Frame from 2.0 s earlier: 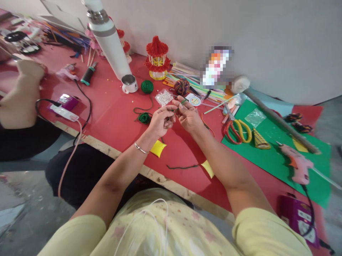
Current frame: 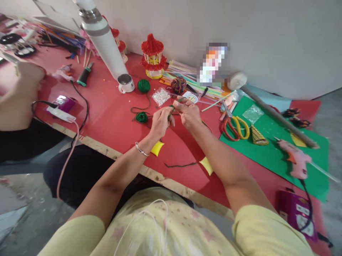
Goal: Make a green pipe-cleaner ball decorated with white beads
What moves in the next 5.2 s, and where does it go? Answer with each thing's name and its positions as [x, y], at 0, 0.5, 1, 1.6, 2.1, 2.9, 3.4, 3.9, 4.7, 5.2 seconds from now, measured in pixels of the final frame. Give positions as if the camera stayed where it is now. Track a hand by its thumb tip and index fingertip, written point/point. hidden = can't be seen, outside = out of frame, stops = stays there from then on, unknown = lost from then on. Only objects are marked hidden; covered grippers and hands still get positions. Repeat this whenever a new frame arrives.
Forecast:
green yarn piece on a thin wire stem: [175, 107] [174, 109] [174, 110] [172, 110] [172, 109] [171, 109] [169, 111] [168, 102] [172, 107] [170, 112]
left hand: [171, 107]/[174, 112] [171, 106]/[174, 114] [172, 105]/[175, 113] [163, 98]/[175, 110] [167, 101]/[177, 110] [170, 102]/[172, 108] [173, 111]/[173, 115] [167, 102]/[165, 106] [176, 101]/[172, 112] [172, 106]/[171, 114]
right hand: [173, 102]/[178, 97] [175, 101]/[180, 98] [173, 102]/[178, 100] [172, 103]/[179, 103] [173, 102]/[180, 103] [170, 104]/[178, 105] [169, 104]/[177, 107] [178, 96]/[178, 108] [175, 102]/[184, 102] [178, 94]/[182, 102]

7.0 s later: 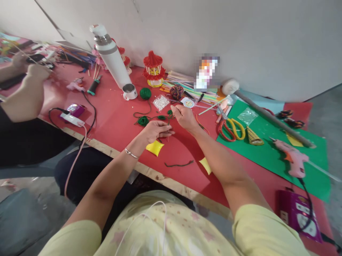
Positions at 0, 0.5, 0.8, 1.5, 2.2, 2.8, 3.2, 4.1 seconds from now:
green yarn piece on a thin wire stem: [169, 121] [168, 116] [168, 115] [169, 118] [169, 117] [168, 119] [168, 118] [163, 116]
left hand: [173, 127]/[171, 128] [168, 121]/[166, 122] [163, 117]/[160, 120] [162, 121]/[158, 123] [161, 120]/[158, 124] [164, 123]/[164, 120] [166, 120]/[167, 121] [161, 117]/[164, 117]
right hand: [171, 106]/[178, 116] [174, 101]/[174, 112] [176, 100]/[177, 110] [172, 104]/[173, 112] [172, 108]/[174, 114] unknown

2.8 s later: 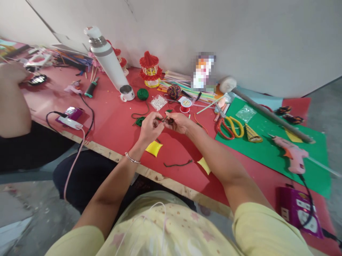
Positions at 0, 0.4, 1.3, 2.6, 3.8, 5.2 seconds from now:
left hand: [162, 123]/[162, 120] [163, 120]/[164, 121] [158, 117]/[162, 117] [159, 122]/[159, 125] [154, 118]/[150, 125] [163, 119]/[162, 123]

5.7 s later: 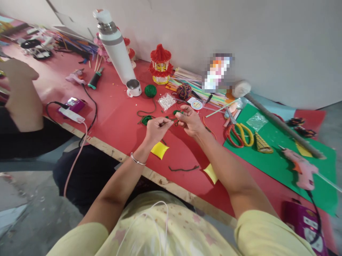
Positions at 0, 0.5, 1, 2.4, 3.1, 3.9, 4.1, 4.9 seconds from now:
green yarn piece on a thin wire stem: [174, 120] [174, 120] [170, 122] [166, 120] [169, 121] [172, 124] [168, 123] [168, 121]
left hand: [172, 122]/[172, 125] [172, 122]/[173, 125] [168, 121]/[167, 124] [165, 122]/[167, 124] [170, 121]/[169, 123] [172, 123]/[170, 124] [172, 125]/[168, 122] [166, 121]/[167, 123]
right hand: [175, 114]/[181, 108] [177, 108]/[178, 120] [167, 126]/[171, 125] [167, 123]/[172, 114] [169, 118]/[176, 126] [168, 127]/[165, 127] stops

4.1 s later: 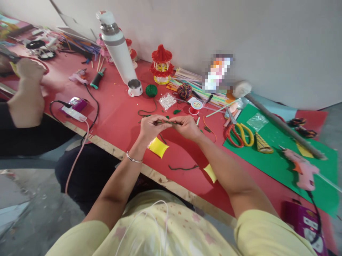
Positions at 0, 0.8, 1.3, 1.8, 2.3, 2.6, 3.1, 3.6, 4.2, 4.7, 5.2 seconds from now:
left hand: [172, 124]/[168, 121] [166, 120]/[167, 122] stops

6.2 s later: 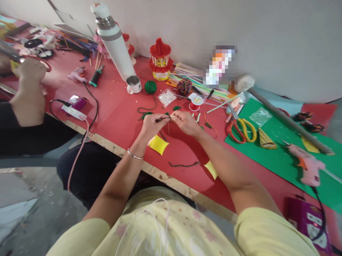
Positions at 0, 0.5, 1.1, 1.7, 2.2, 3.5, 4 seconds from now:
right hand: [171, 116]/[173, 122] [170, 114]/[171, 120] [171, 114]/[174, 122] [170, 117]/[172, 121] [177, 117]/[176, 98] [162, 125]/[167, 123] [165, 124]/[172, 126]

